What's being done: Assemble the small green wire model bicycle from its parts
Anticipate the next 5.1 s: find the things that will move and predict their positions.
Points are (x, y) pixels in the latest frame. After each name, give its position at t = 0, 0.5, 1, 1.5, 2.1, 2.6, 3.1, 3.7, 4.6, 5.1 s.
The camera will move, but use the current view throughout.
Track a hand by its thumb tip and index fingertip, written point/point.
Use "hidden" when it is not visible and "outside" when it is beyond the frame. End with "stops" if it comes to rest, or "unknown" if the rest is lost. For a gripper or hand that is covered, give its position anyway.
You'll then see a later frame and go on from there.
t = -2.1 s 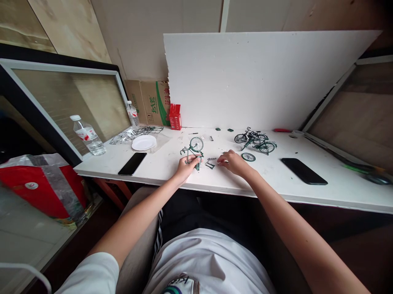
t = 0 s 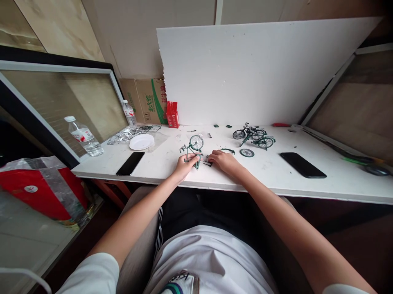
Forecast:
left hand: (201, 156)/(201, 155) (201, 157)/(201, 155) (203, 157)/(202, 155) (202, 157)/(202, 155) (202, 157)/(202, 156) (203, 157)/(202, 156) (203, 157)/(203, 156) (202, 158)/(202, 157) (202, 159)/(201, 163) (201, 159)/(198, 164)
right hand: (213, 161)/(210, 161) (212, 159)/(211, 161) (211, 159)/(212, 160) (213, 159)/(213, 161) (212, 159)/(213, 161) (212, 158)/(214, 160) (210, 153)/(208, 154) (202, 157)/(202, 159) stops

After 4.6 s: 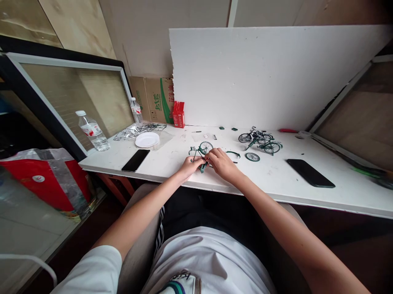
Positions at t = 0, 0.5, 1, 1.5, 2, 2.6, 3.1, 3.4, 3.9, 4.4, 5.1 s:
small thin screwdriver: (234, 163) (234, 163) (234, 163) (234, 163) (232, 159) (230, 155) (217, 157) stops
right hand: (208, 160)/(206, 161) (207, 161)/(204, 161) (207, 161)/(204, 161) (225, 150)/(220, 149) unknown

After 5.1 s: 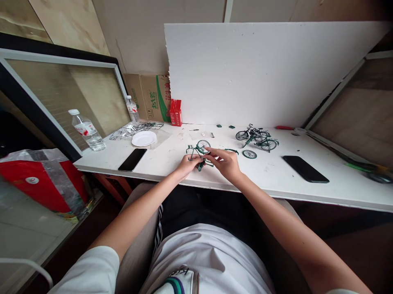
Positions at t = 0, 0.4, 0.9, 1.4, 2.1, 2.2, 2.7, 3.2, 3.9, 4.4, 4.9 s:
left hand: (204, 159)/(204, 162) (204, 158)/(204, 161) (204, 158)/(204, 162) (204, 159)/(203, 162) (204, 158)/(203, 163) (204, 158)/(203, 163) (201, 155)/(201, 153) (201, 157)/(201, 154) stops
right hand: (206, 156)/(204, 151) (212, 153)/(204, 148) (211, 154)/(204, 151) (217, 157)/(204, 155) (207, 156)/(205, 154) (206, 156)/(207, 154) (208, 156)/(206, 153) (207, 156)/(210, 158) (207, 158)/(206, 158) (215, 160)/(203, 159) (216, 160)/(202, 158)

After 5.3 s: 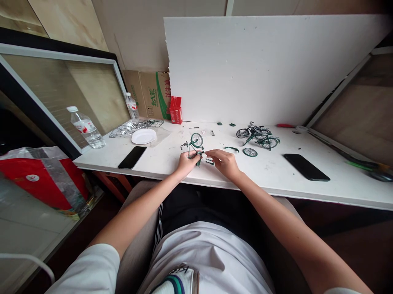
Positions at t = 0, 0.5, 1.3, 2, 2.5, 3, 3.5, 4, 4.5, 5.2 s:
right hand: (214, 156)/(205, 156) (206, 156)/(205, 156) stops

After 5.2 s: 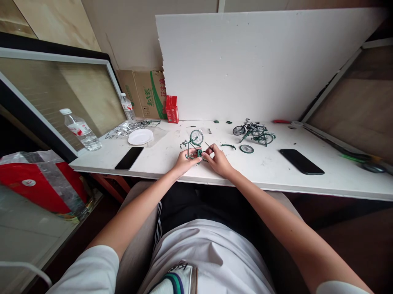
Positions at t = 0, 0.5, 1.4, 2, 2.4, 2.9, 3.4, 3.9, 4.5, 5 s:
small thin screwdriver: (209, 148) (211, 148) (217, 144) (221, 150) stops
right hand: (203, 153)/(208, 154) (204, 151)/(210, 153) (218, 145)/(215, 144) (225, 148)/(220, 149) (230, 141)/(231, 138) (218, 158)/(216, 159) (218, 157)/(215, 158) (220, 157)/(216, 159) (215, 158)/(215, 159) (214, 157)/(216, 159)

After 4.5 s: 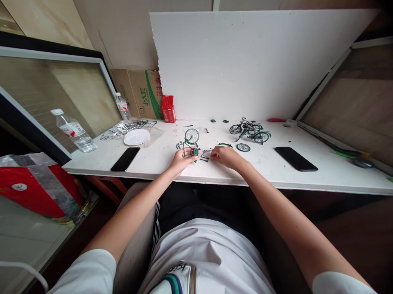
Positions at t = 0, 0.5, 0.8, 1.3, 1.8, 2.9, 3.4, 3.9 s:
right hand: (212, 157)/(212, 158) (212, 157)/(213, 158) (216, 156)/(213, 157) (214, 159)/(212, 160) (214, 157)/(215, 160) (200, 155)/(200, 156) stops

